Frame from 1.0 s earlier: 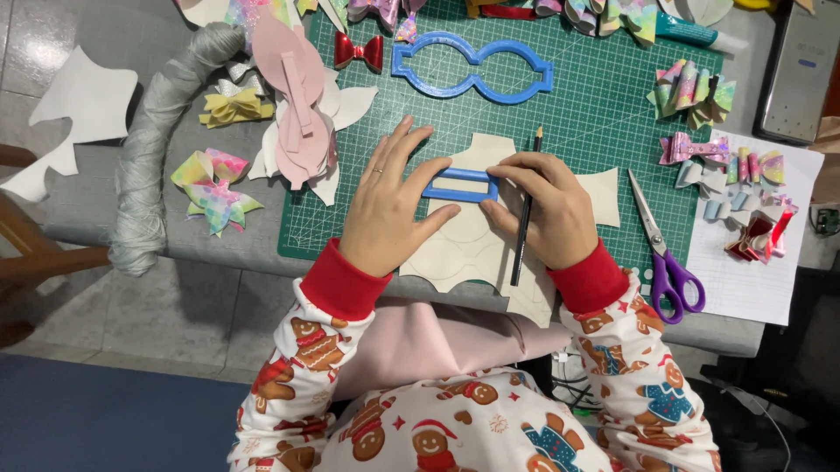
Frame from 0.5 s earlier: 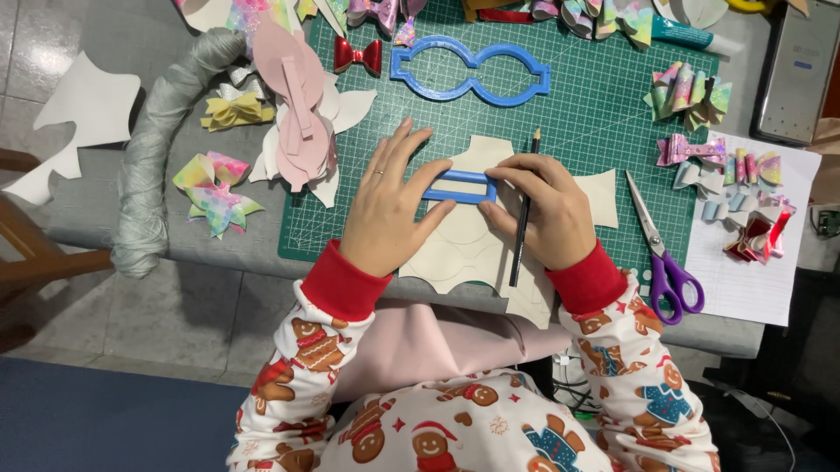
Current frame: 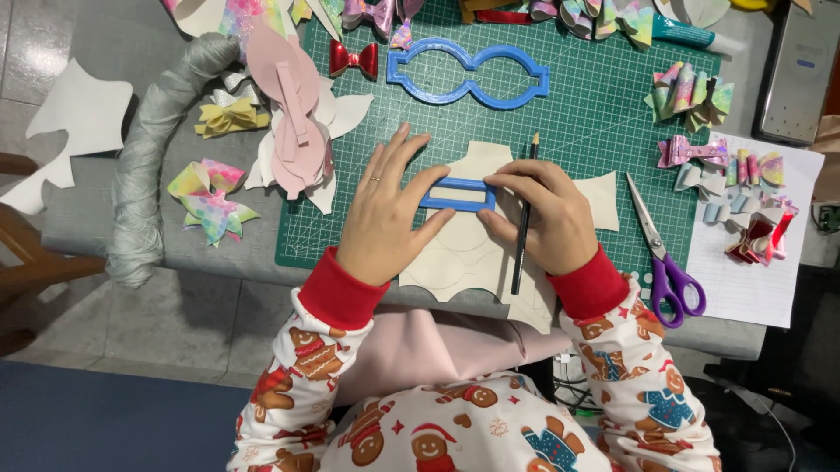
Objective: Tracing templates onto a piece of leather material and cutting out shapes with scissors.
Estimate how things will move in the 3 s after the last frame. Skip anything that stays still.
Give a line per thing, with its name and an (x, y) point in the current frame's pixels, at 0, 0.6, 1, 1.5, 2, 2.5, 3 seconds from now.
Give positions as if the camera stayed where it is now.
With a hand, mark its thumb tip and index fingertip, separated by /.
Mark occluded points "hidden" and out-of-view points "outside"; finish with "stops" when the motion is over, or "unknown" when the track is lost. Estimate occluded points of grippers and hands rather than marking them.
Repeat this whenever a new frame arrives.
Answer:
black pencil: (525, 216) (525, 217) (524, 217) (526, 219) (571, 233) (567, 223) (519, 214)
small blue rectangular template: (457, 194) (458, 196) (459, 196) (459, 199) (460, 200) (461, 202) (450, 210)
left hand: (454, 208)/(446, 169) (454, 210)/(447, 169) (455, 210)/(448, 170) (455, 207)/(452, 176) (455, 210)/(454, 184) stops
right hand: (482, 207)/(489, 177) (482, 210)/(489, 178) (484, 209)/(489, 176) (484, 211)/(489, 180) (556, 211)/(520, 182) (514, 201)/(540, 207) (459, 200)/(479, 200)

